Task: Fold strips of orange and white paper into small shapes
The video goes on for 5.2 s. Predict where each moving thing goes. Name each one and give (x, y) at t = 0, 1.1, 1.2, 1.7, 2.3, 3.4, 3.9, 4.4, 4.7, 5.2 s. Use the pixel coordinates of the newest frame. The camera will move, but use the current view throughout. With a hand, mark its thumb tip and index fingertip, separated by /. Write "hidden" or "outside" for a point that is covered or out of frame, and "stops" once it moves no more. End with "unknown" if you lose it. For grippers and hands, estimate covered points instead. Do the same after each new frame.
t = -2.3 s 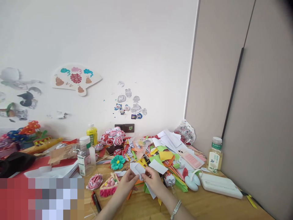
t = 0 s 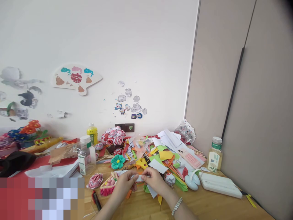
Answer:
left hand: (140, 174)/(139, 178) (139, 173)/(138, 178) (139, 173)/(138, 178) (140, 174)/(138, 178) (140, 174)/(138, 178) (139, 172)/(137, 179) (140, 173)/(140, 172) (138, 172)/(137, 173) (139, 173)/(136, 171) (139, 173)/(138, 176)
right hand: (142, 176)/(142, 177) (143, 175)/(140, 182) (143, 175)/(140, 182) (144, 173)/(139, 181) (144, 175)/(139, 180) (144, 173)/(143, 180) (143, 175)/(140, 172) (143, 175)/(139, 175) (140, 181)/(139, 178) (140, 178)/(137, 182)

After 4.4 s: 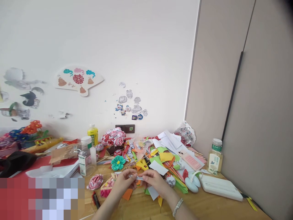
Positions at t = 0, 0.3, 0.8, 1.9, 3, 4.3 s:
left hand: (139, 173)/(137, 174) (139, 174)/(136, 173) (139, 174)/(138, 177) (137, 174)/(136, 174) (136, 170)/(132, 174) (132, 167)/(133, 170)
right hand: (143, 176)/(139, 176) (140, 183)/(139, 180) (140, 179)/(137, 184) (140, 183)/(135, 176) (139, 181)/(138, 177) (138, 183)/(140, 191)

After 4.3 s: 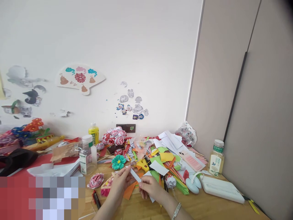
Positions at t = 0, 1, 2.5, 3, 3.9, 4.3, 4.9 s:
white paper folded into a narrow strip: (136, 176) (136, 177) hidden (152, 162) (149, 164) stops
white rectangular paper piece: (159, 168) (159, 168) (159, 168) (151, 168) (135, 169) (136, 175) (144, 182)
left hand: (133, 166)/(133, 170) (135, 168)/(135, 173) (131, 166)/(134, 167) (134, 166)/(136, 169) (141, 172)/(144, 168) (141, 171)/(143, 169) (144, 176)/(150, 174)

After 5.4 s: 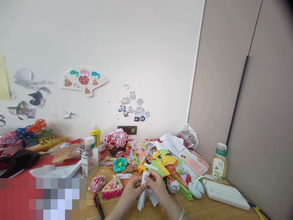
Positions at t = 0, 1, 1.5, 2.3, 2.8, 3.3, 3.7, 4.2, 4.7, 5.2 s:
white rectangular paper piece: (143, 189) (142, 191) (142, 190) (143, 190) (146, 186) (149, 183) (147, 184) (144, 191) (143, 196) (141, 201)
left hand: (149, 183)/(149, 182) (150, 185)/(148, 185) (149, 184)/(146, 185) (148, 183)/(148, 189) (149, 184)/(148, 193) (151, 188)/(146, 192) (149, 184)/(144, 193) (148, 182)/(143, 191) (145, 179)/(141, 188) (143, 178)/(140, 187)
right hand: (145, 176)/(146, 179) (146, 176)/(146, 181) (147, 175)/(146, 181) (148, 174)/(149, 182) (152, 171)/(153, 178) (155, 168)/(156, 175) (153, 171)/(153, 177) (149, 174)/(150, 181) (146, 179)/(147, 186) (144, 182)/(144, 190)

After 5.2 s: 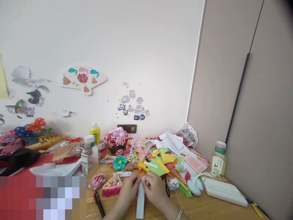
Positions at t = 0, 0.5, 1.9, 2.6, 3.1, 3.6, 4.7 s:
white rectangular paper piece: (141, 198) (146, 191) (146, 183) (145, 178) (141, 180) (141, 184) (139, 188)
left hand: (143, 176)/(140, 184) (147, 179)/(142, 186) (149, 192)/(148, 186) (147, 184)/(149, 175) (141, 175)/(143, 177) (143, 177)/(144, 181) (143, 176)/(144, 182)
right hand: (144, 180)/(144, 187) (147, 175)/(147, 181) (148, 172)/(146, 175) (148, 171)/(144, 169) (145, 176)/(142, 172) (145, 174)/(143, 176) (145, 175)/(145, 178)

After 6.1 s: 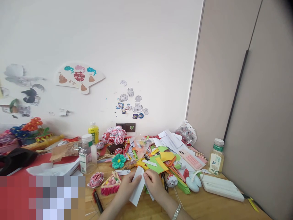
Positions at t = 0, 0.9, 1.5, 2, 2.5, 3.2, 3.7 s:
white rectangular paper piece: (137, 186) (146, 191) (147, 192) (144, 195) (145, 196) (144, 190) (141, 177)
left hand: (142, 174)/(142, 179) (143, 176)/(145, 180) (144, 179)/(145, 181) (145, 179)/(142, 184) (144, 177)/(140, 183) (142, 175)/(137, 179) (135, 167)/(132, 174)

